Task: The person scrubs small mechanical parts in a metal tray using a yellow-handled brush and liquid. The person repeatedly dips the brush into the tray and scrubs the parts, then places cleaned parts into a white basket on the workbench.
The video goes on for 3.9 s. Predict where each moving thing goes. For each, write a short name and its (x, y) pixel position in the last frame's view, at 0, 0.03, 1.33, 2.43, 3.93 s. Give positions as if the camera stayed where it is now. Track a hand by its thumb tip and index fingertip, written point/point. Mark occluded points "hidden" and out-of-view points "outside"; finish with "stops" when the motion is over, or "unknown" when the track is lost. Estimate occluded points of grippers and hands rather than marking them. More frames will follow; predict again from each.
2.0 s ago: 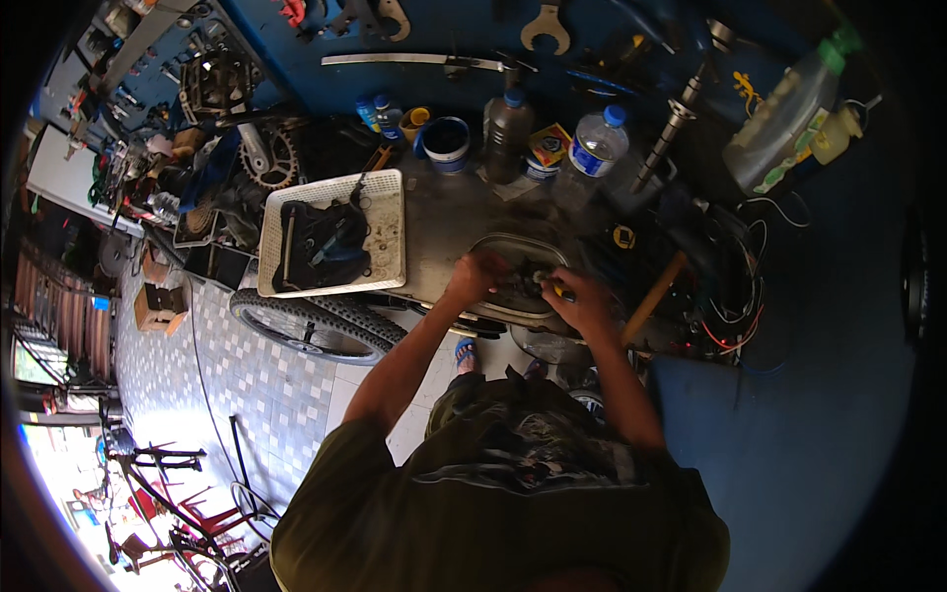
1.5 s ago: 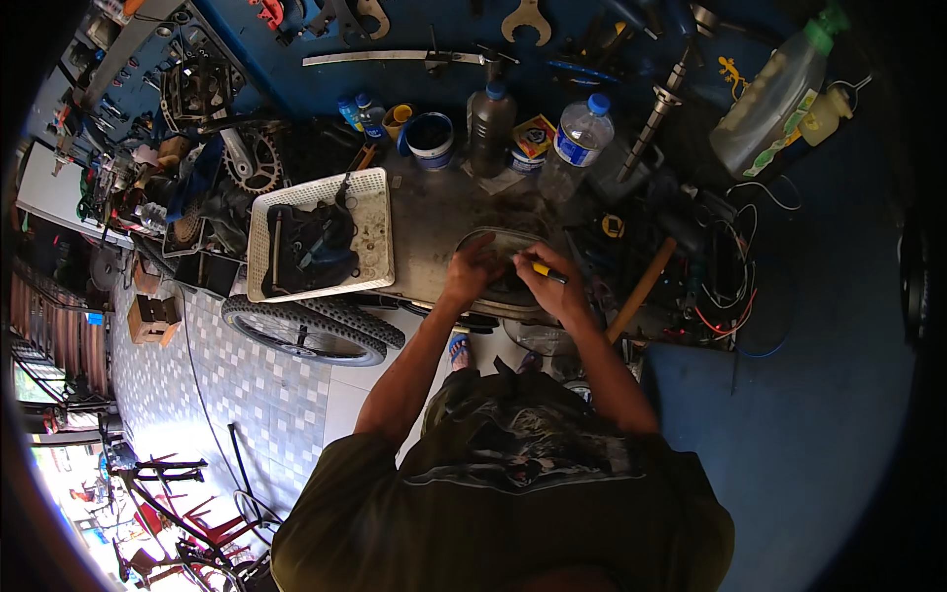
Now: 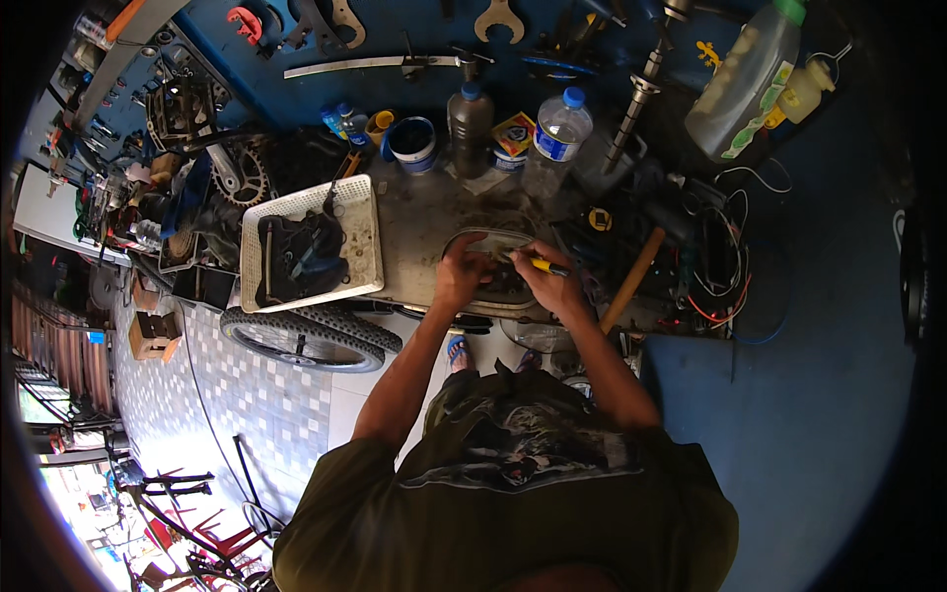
left hand: (484, 259)/(484, 232) (485, 260)/(485, 233) (487, 281)/(492, 271) (493, 238)/(496, 235) (449, 257)/(447, 247)
right hand: (510, 256)/(515, 258) (509, 258)/(514, 260) (524, 265)/(529, 258) (558, 239)/(554, 245) (520, 282)/(528, 273)

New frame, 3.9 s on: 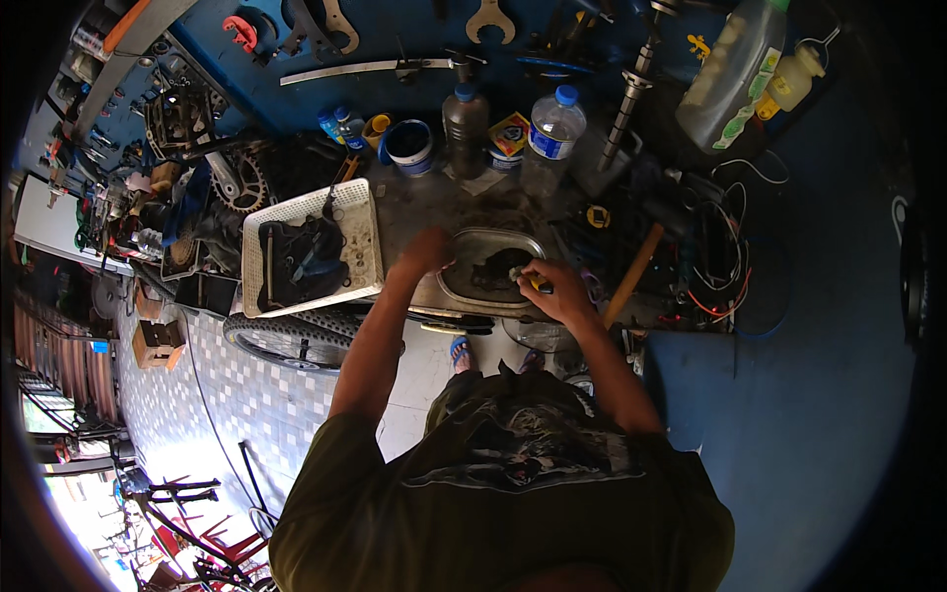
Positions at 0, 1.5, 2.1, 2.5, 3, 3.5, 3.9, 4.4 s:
yellow-handled brush: (533, 280) (562, 270) (555, 265) (559, 266) (535, 280) (529, 266) (528, 267) (544, 265)
small metal nut: hidden hidden hidden hidden (491, 275) (490, 259) stops
left hand: (449, 261)/(446, 251) (485, 249)/(486, 241) (423, 251)/(423, 239) (510, 321)/(510, 298) (484, 283)/(492, 274) (484, 257)/(485, 242) (491, 254)/(493, 235) (490, 252)/(492, 243)
right hand: (519, 285)/(527, 275) (545, 266)/(548, 262) (539, 261)/(541, 260) (541, 259)/(545, 256) (526, 281)/(537, 274) (512, 261)/(520, 261) (513, 261)/(522, 258) (526, 261)/(529, 257)

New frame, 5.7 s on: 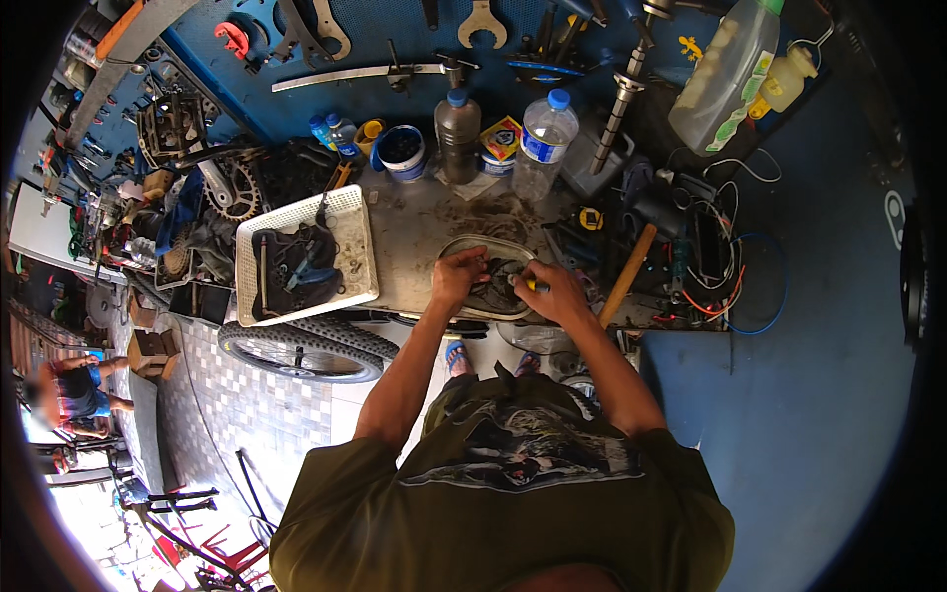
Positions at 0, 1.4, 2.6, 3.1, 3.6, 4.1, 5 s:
yellow-handled brush: (530, 284) (538, 259) (533, 271) (525, 263) (521, 264) (533, 257) (547, 262)
small metal nut: (485, 266) (491, 259) (495, 262) (494, 254) (492, 252) (496, 247) (494, 257)
left hand: (481, 262)/(483, 247) (487, 253)/(489, 236) (489, 257)/(493, 244) (488, 256)/(491, 240) (487, 253)/(488, 236) (489, 245)/(491, 228) (490, 263)/(492, 246)
right hand: (515, 280)/(527, 274) (523, 247)/(520, 257) (514, 268)/(527, 268) (510, 253)/(516, 257) (509, 255)/(514, 255) (516, 245)/(522, 254) (524, 254)/(529, 261)

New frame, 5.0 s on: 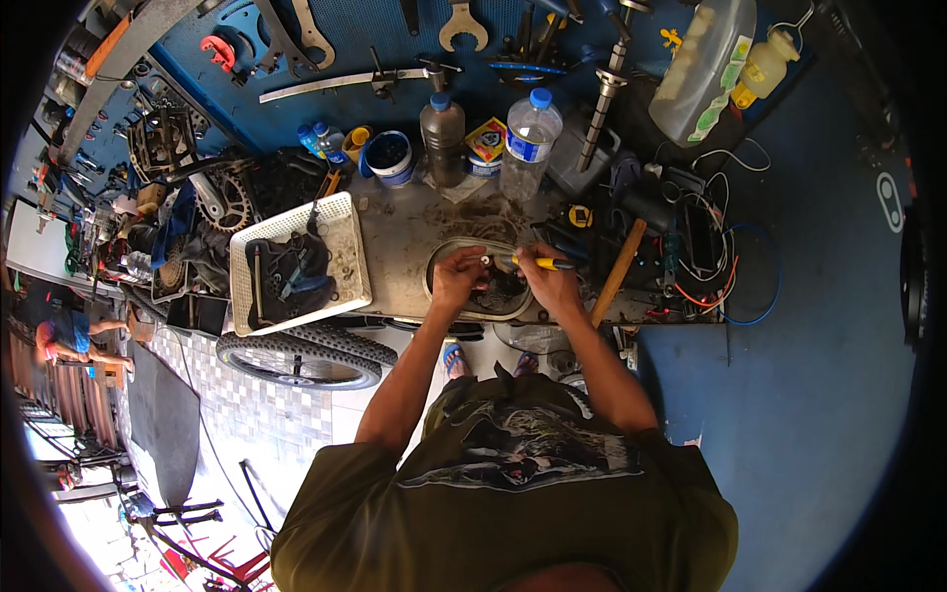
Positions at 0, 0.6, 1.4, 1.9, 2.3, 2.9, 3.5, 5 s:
yellow-handled brush: (539, 262) (526, 261) (552, 277) (545, 267) (553, 277) (522, 282) (528, 270) (531, 262)
left hand: (482, 265)/(483, 248) (472, 264)/(470, 238) (434, 271)/(433, 263) (458, 292)/(446, 268) (476, 323)/(459, 304) (466, 284)/(474, 266) (463, 264)/(467, 254) (417, 268)/(412, 260)
right hand: (515, 254)/(520, 261) (504, 249)/(511, 259) (538, 269)/(543, 275) (528, 256)/(536, 262) (533, 267)/(538, 271) (507, 273)/(520, 274) (511, 262)/(519, 269) (513, 254)/(521, 259)

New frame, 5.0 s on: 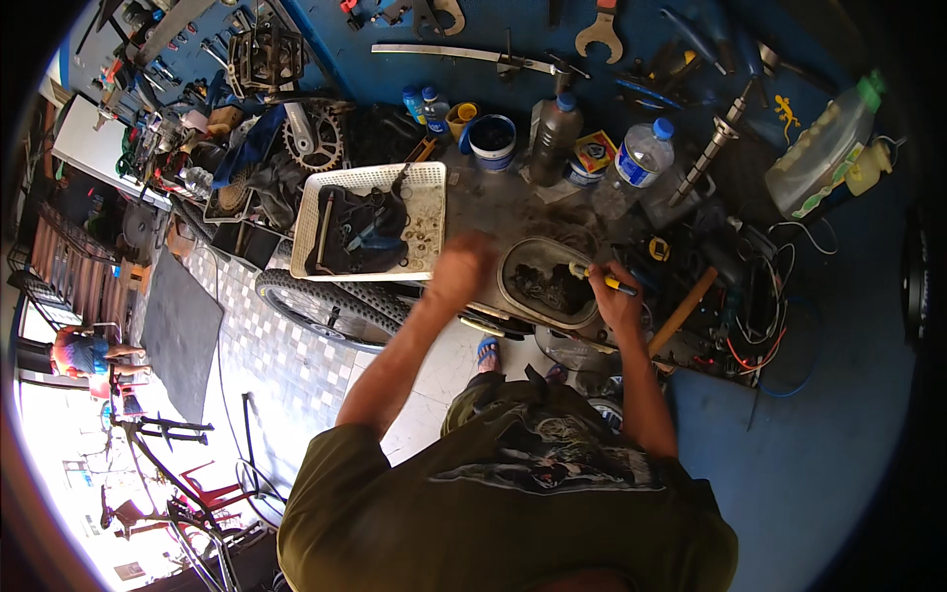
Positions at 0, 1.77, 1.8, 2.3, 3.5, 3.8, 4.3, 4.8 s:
yellow-handled brush: (604, 280) (585, 308) (586, 306) (586, 284) (598, 293) (586, 304) (585, 287) (589, 280)
left hand: (496, 256)/(492, 247) (531, 288)/(539, 280) (529, 284)/(537, 273) (537, 274)/(538, 257) (536, 255)/(537, 251) (539, 269)/(543, 264) (538, 265)/(540, 244) (543, 259)/(544, 241)
right hand: (590, 267)/(594, 274) (578, 300)/(591, 296) (576, 302)/(590, 298) (566, 273)/(564, 268) (587, 279)/(582, 284) (577, 302)/(583, 293) (571, 280)/(574, 272) (571, 271)/(573, 275)

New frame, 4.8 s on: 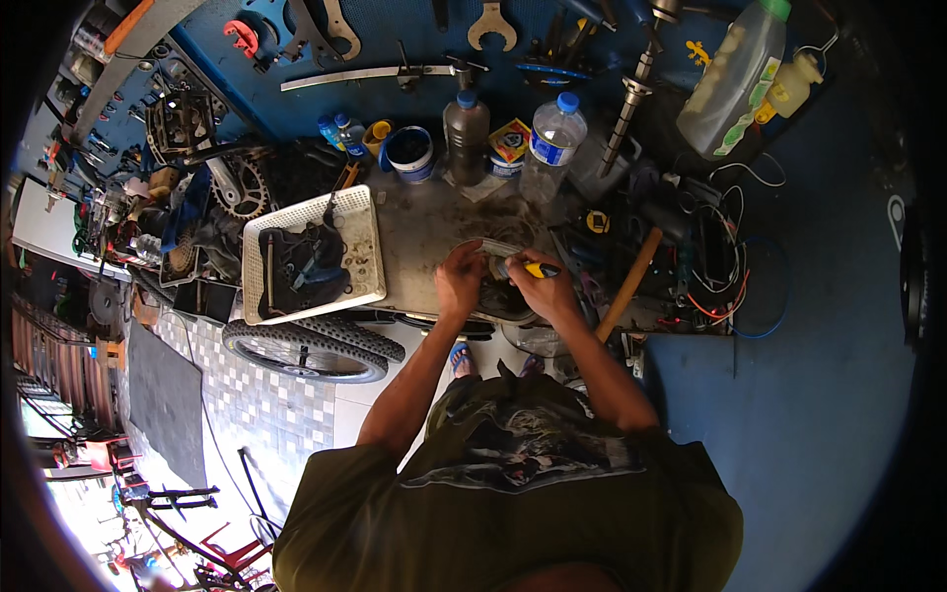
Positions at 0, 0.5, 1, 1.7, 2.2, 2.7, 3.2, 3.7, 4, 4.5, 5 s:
yellow-handled brush: (530, 268) (532, 282) (537, 287) (538, 274) (518, 272) (534, 277) (533, 272) (522, 282) (519, 280) (533, 271) (539, 298)
small dark metal part: (484, 260) (485, 265) (490, 268) (491, 267) (490, 266) (488, 267) (495, 266) (493, 265) (494, 264) (497, 267) (497, 276)
left hand: (481, 257)/(478, 239) (476, 259)/(475, 250) (481, 265)/(480, 259) (481, 268)/(482, 253) (480, 267)/(481, 248) (481, 263)/(479, 254) (485, 269)/(485, 249) (481, 264)/(480, 243) (482, 265)/(484, 246) (487, 261)/(489, 251) (491, 269)/(497, 263)
right hand: (509, 263)/(513, 266) (519, 287)/(522, 273) (523, 290)/(535, 281) (518, 272)/(522, 273) (500, 267)/(507, 265) (515, 274)/(515, 270) (511, 268)/(511, 264) (508, 278)/(510, 265) (504, 276)/(509, 269) (516, 269)/(521, 269) (526, 295)/(538, 286)

